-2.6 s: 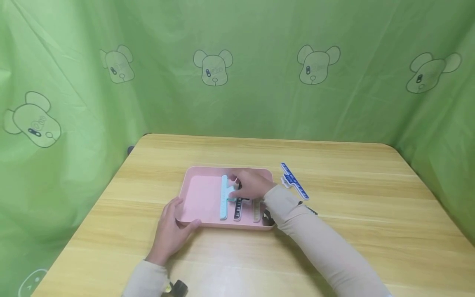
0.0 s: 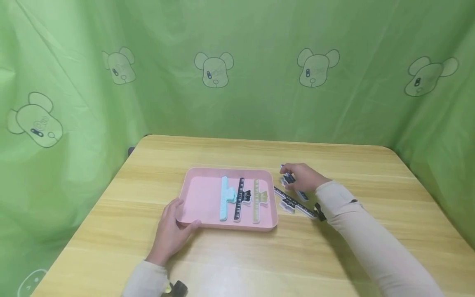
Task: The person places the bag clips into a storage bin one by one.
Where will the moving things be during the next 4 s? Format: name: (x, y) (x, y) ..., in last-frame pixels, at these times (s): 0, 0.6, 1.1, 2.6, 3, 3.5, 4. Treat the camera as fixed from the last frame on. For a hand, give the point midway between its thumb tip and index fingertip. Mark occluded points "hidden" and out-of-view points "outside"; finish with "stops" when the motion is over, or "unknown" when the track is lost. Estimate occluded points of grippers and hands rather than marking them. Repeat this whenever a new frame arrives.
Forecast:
dark blue piano-pattern bag clip: (292, 181) (293, 181) (293, 180) (303, 188) stops
right hand: (294, 179) (295, 180) (298, 180) (319, 182) (321, 184) (318, 184) (316, 184)

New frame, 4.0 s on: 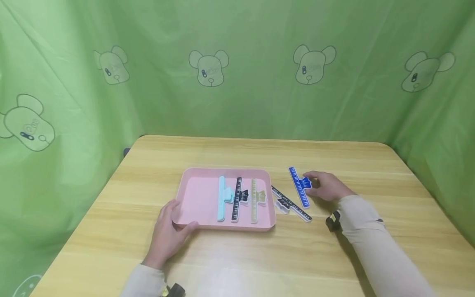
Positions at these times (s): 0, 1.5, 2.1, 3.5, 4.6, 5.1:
dark blue piano-pattern bag clip: (301, 186) (303, 181) (303, 179) (294, 177) (285, 175) (279, 175)
right hand: (314, 183) (318, 179) (318, 177) (308, 174) (298, 172) (293, 172)

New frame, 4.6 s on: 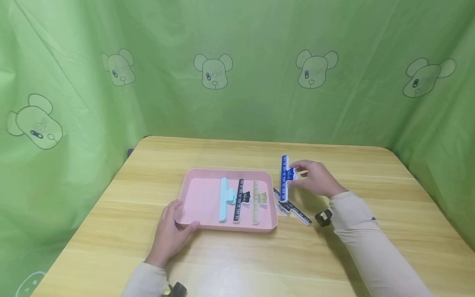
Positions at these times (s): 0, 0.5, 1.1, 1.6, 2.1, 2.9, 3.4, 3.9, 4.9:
dark blue piano-pattern bag clip: (286, 177) (281, 177) (275, 177) (271, 177) (267, 177) (260, 178) (255, 178) (250, 178) (241, 179)
right hand: (300, 174) (295, 174) (289, 173) (285, 173) (281, 173) (274, 174) (269, 174) (262, 174) (254, 175)

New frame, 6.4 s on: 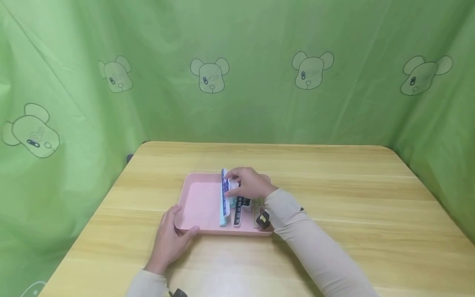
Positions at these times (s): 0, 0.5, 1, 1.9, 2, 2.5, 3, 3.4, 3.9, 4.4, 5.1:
dark blue piano-pattern bag clip: (225, 191) (223, 194) (222, 197) (218, 200) (218, 200) (217, 201) (212, 201) (211, 202) stops
right hand: (236, 186) (234, 189) (231, 191) (227, 195) (227, 195) (227, 196) (227, 198) (227, 199) (230, 198) (229, 198) (225, 198)

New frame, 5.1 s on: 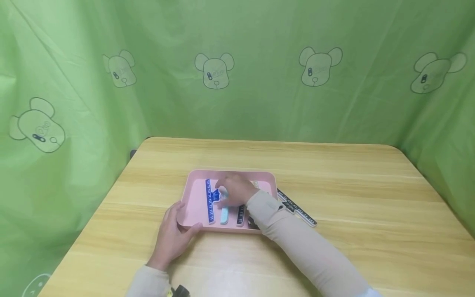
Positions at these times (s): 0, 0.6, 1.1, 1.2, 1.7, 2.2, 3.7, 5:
right hand: (228, 195) (229, 195) (236, 183) (239, 181) (259, 180) (284, 186) (300, 204) (317, 197)

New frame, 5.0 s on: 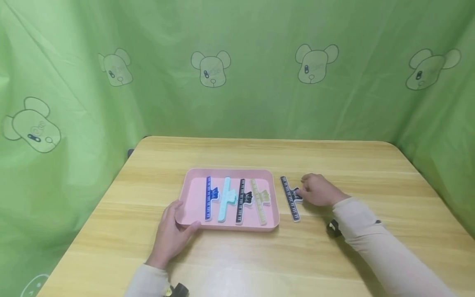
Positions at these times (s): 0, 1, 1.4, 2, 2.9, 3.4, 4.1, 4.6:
black piano-pattern bag clip: (292, 198) (290, 197) (290, 195) (289, 189) (287, 186) (283, 182) (280, 177) (271, 176)
right hand: (314, 194) (304, 194) (304, 191) (303, 185) (302, 181) (297, 179) (294, 174) (286, 172)

